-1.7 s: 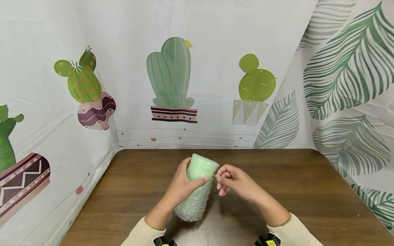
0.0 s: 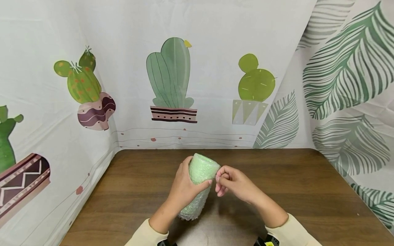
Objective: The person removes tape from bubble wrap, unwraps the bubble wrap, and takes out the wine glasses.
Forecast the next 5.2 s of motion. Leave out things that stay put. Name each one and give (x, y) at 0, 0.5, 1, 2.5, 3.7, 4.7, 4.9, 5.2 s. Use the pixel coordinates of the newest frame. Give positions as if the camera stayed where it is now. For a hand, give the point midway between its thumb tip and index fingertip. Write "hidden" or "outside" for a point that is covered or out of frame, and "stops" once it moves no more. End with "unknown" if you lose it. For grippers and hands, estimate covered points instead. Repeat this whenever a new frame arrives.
bubble-wrapped green glass: (199, 187) (198, 187) (198, 187) (199, 184) (197, 194) stops
left hand: (203, 169) (202, 169) (203, 169) (199, 161) stops

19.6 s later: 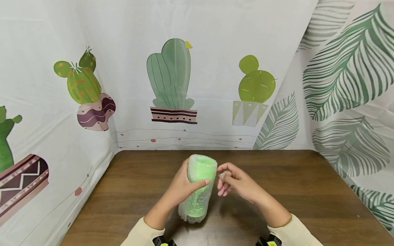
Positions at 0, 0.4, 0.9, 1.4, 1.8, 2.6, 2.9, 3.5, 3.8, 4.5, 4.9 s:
right hand: (220, 175) (221, 178) (220, 178) (220, 178) (219, 180) stops

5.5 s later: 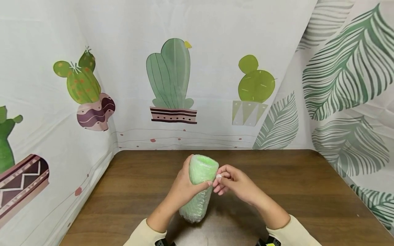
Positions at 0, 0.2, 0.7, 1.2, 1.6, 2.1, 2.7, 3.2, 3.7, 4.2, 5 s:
bubble-wrapped green glass: (199, 188) (199, 189) (198, 187) (197, 185) (197, 185) (196, 184) (198, 185) (198, 183) (195, 181) stops

